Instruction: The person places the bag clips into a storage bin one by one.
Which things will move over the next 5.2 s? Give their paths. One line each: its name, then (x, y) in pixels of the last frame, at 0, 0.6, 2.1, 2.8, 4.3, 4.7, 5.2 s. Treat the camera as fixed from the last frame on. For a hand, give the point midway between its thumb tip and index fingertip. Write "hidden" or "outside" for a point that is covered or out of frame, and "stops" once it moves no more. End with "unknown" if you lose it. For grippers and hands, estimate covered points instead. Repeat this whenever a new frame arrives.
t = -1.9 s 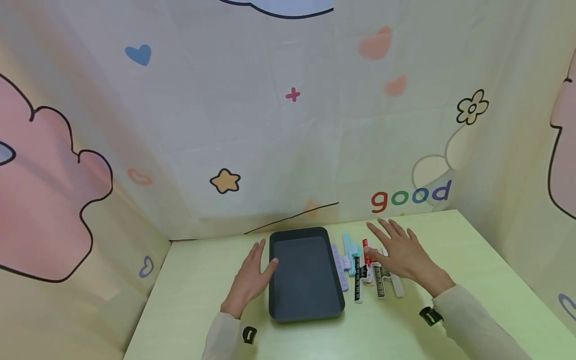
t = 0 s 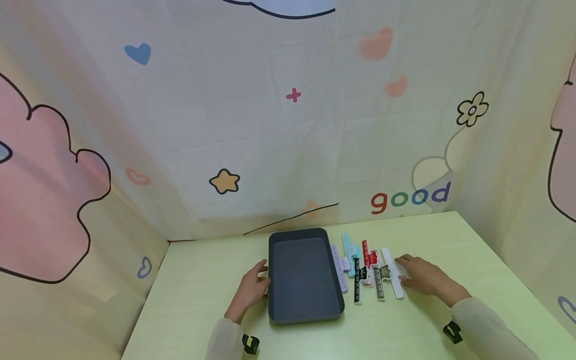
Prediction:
white bag clip: (393, 273) (393, 274) (395, 261) (373, 242) (308, 239) (298, 245) (287, 253)
right hand: (392, 266) (391, 266) (394, 253) (376, 236) (314, 232) (303, 237) (294, 244)

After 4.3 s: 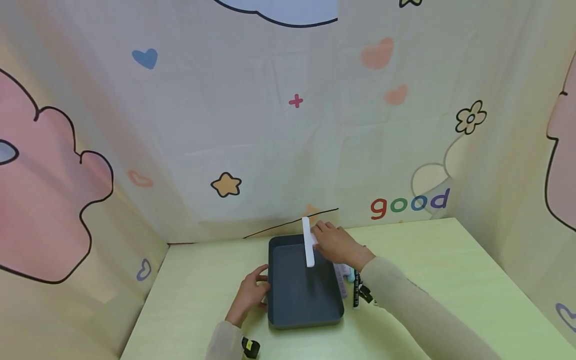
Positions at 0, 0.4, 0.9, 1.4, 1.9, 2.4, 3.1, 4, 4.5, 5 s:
white bag clip: (309, 242) (298, 248) (288, 256) (284, 262) (282, 267) stops
right hand: (314, 236) (303, 241) (293, 248) (290, 252) (287, 256) (288, 255) (290, 251) (326, 242) (348, 246) (367, 256)

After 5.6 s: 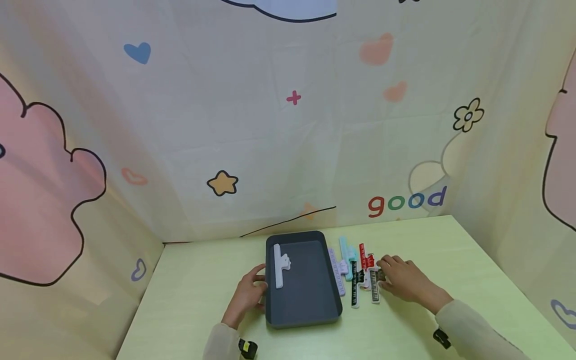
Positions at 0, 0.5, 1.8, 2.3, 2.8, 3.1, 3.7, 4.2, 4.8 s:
translucent gray bag clip: (375, 284) (375, 284) (381, 266) (369, 255) (354, 246) (341, 242) (321, 241) (308, 247) (301, 257)
right hand: (375, 268) (375, 272) (381, 260) (371, 248) (356, 240) (344, 236) (326, 235) (313, 240) (306, 249)

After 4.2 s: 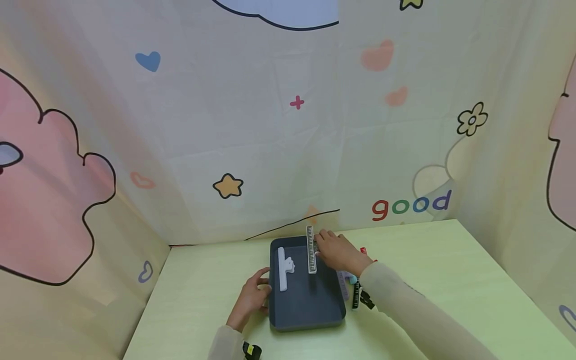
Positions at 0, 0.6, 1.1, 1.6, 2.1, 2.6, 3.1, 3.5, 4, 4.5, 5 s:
translucent gray bag clip: (311, 249) (304, 260) (303, 267) stops
right hand: (317, 243) (310, 252) (308, 256) (306, 256) (306, 255) (304, 249) (319, 248) (333, 245) (355, 247) (366, 253) (369, 258)

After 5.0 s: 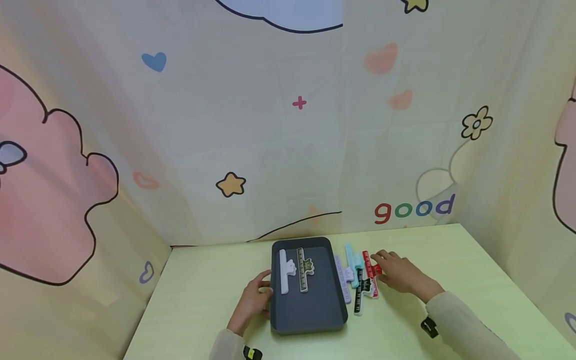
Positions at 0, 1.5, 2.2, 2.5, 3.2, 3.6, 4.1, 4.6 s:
red bag clip: (371, 273) (372, 273) (376, 269) (374, 265) (365, 256) (351, 253) (332, 254) (320, 259)
right hand: (371, 262) (370, 266) (375, 262) (374, 258) (366, 249) (354, 247) (336, 247) (323, 250)

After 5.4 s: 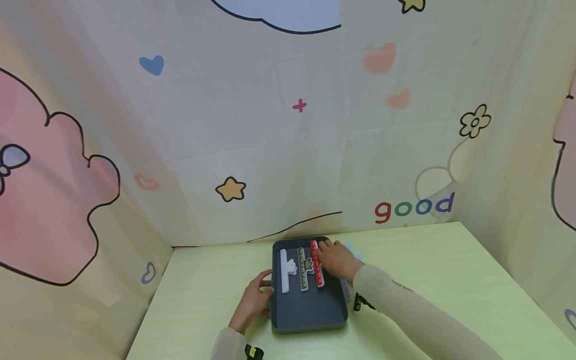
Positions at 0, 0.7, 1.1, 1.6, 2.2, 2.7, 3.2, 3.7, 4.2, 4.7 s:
right hand: (321, 254) (320, 257) (321, 257) (324, 250) (339, 244) (350, 250) (357, 260) (361, 274) (365, 280) (365, 281)

